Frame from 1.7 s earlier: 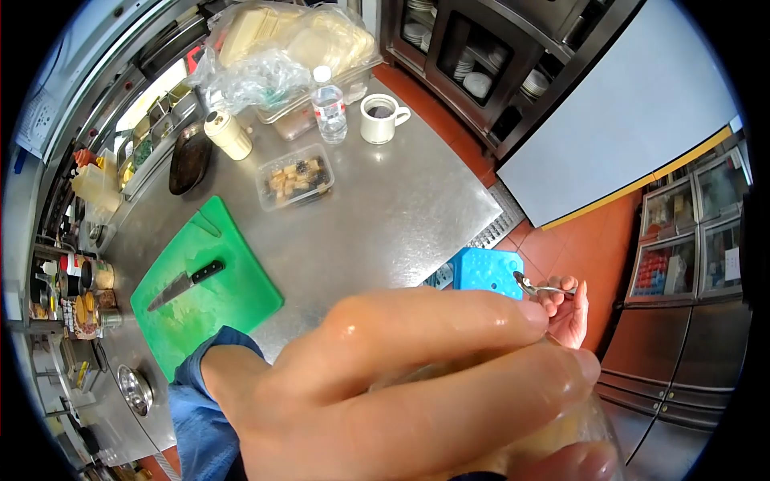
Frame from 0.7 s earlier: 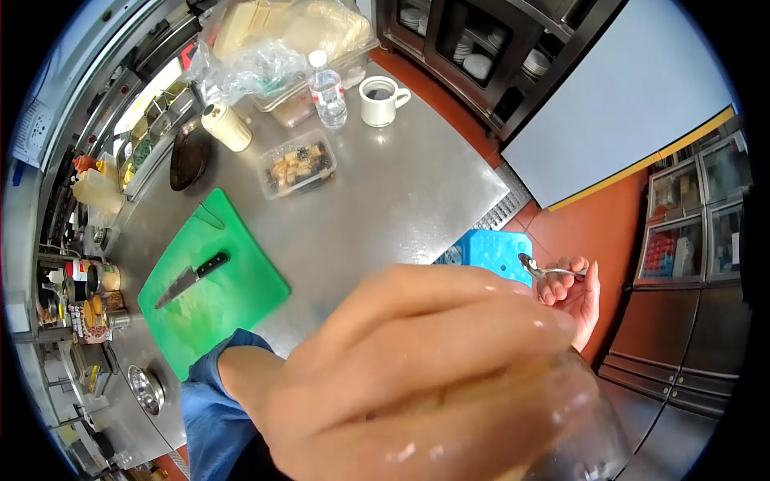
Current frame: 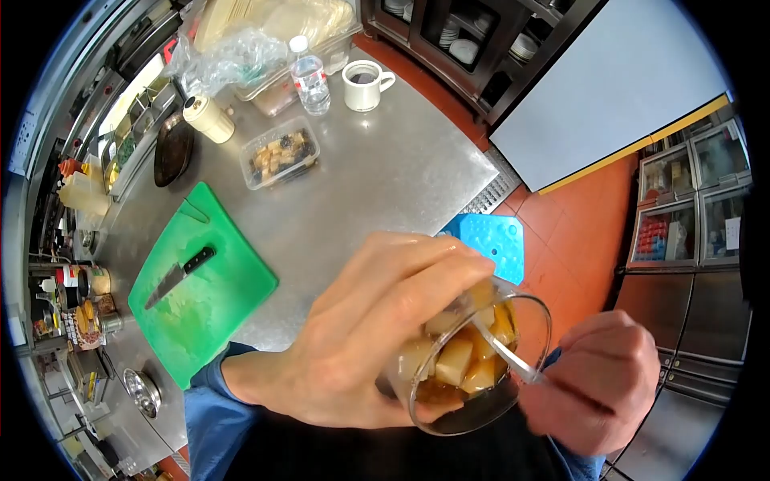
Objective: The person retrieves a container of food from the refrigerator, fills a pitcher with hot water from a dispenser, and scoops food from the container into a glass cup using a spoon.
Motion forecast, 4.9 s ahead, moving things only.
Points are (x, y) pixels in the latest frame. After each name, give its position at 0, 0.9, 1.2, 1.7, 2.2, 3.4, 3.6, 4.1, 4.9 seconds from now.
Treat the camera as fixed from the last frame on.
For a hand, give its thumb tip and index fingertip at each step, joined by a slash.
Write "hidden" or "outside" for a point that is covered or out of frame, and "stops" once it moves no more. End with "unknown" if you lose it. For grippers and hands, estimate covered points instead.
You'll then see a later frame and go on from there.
clear glass cup with food chunks: (467, 358) (456, 350) (461, 355) (476, 413) (446, 360) (450, 326) (444, 334) (472, 392) (479, 355)
small metal spoon: (505, 354) (515, 343) (529, 350) (522, 362) (515, 375) (499, 321) (517, 336) (527, 350) (545, 375)
left hand: (469, 389)/(480, 263) (463, 385)/(455, 249) (470, 392)/(466, 272) (485, 457)/(470, 373) (467, 390)/(446, 263) (472, 376)/(440, 248) (467, 353)/(449, 263) (486, 424)/(456, 337) (524, 352)/(473, 237)
right hand: (517, 390)/(529, 396) (582, 342)/(561, 329) (613, 329)/(589, 336) (660, 469)/(630, 475) (548, 456)/(567, 406) (580, 297)/(554, 306) (601, 308)/(581, 318) (668, 468)/(639, 452) (569, 444)/(589, 403)

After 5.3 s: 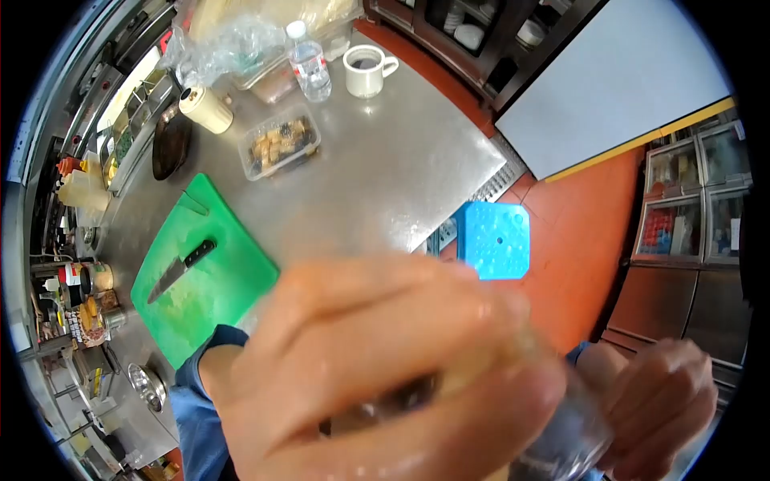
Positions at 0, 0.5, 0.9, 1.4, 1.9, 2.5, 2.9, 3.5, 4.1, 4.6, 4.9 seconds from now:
clear glass cup with food chunks: (547, 427) (479, 398) (415, 353) outside outside hidden hidden hidden (289, 440) (300, 427) (304, 416)
small metal spoon: (602, 425) (661, 456) (655, 368) (647, 321) (601, 302) (593, 319) (587, 330) (571, 332) (389, 458) (336, 430) (338, 448)
left hand: (554, 383)/(547, 354) (542, 384)/(504, 343) (470, 342)/(282, 249) (527, 466)/(206, 436) unknown

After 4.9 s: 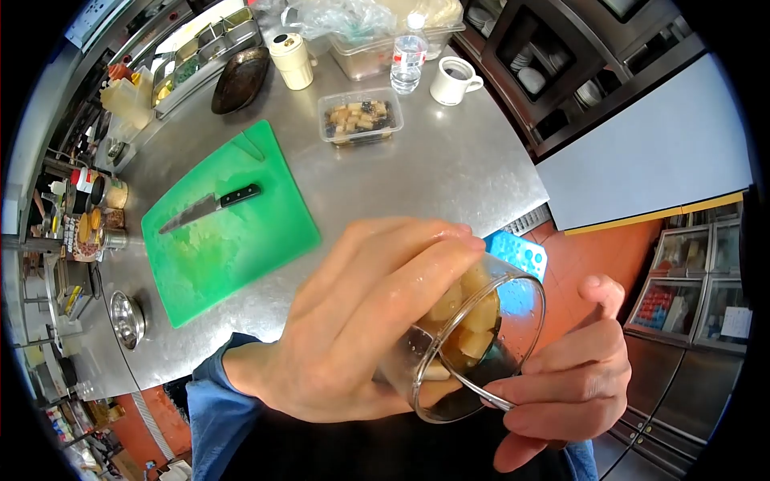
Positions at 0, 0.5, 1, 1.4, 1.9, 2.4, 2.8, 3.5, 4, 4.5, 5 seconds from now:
clear glass cup with food chunks: (463, 337) (465, 359) (474, 430) (466, 389) (463, 339) (464, 343) (464, 340) (488, 410) (472, 367) (464, 344) (521, 405)
small metal spoon: (472, 385) (517, 369) (558, 395) (591, 414) (522, 330) (510, 347) (505, 346) (528, 357) (545, 365) (492, 381) (552, 398)
left hand: (461, 374)/(474, 243) (458, 388)/(480, 268) (466, 447)/(497, 370) (459, 427)/(487, 302) (450, 373)/(469, 250) (465, 380)/(474, 254) (471, 370)/(473, 248) (478, 435)/(490, 355) (467, 397)/(491, 277) (465, 385)/(475, 255) (520, 433)/(485, 377)
right hand: (493, 458)/(521, 413) (590, 411)/(575, 364) outside/(633, 460) (680, 412)/(658, 398) (538, 373)/(549, 361) (543, 358)/(537, 347) (571, 339)/(554, 335) (653, 460)/(631, 457) (550, 449)/(563, 411) (531, 424)/(528, 406) outside/(597, 477)

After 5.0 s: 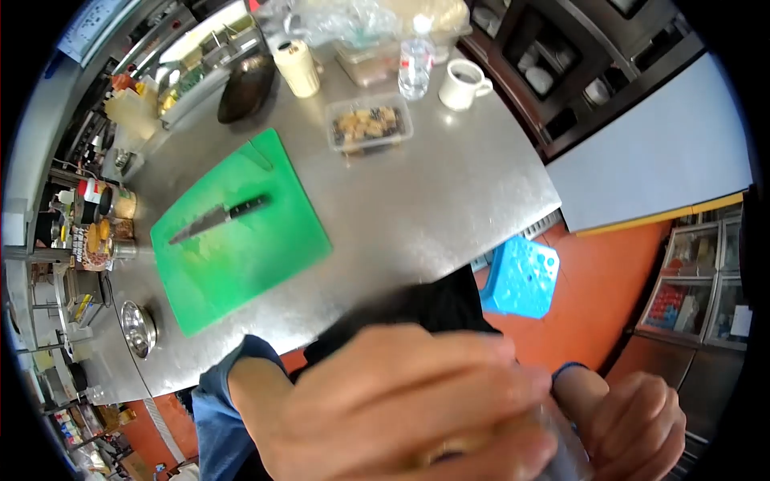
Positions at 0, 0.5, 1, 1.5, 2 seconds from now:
clear glass cup with food chunks: (529, 445) (520, 427) (502, 413) (491, 387) (495, 410)
small metal spoon: (561, 426) (615, 437) (565, 400) (539, 388) (557, 416)
left hand: (527, 467)/(497, 423) (527, 439)/(501, 360) (501, 426)/(511, 316) (488, 405)/(513, 288) (519, 381)/(515, 312)
right hand: outside outside/(643, 458) (564, 446)/(586, 424) (602, 382)/(591, 369) (605, 429)/(582, 410)

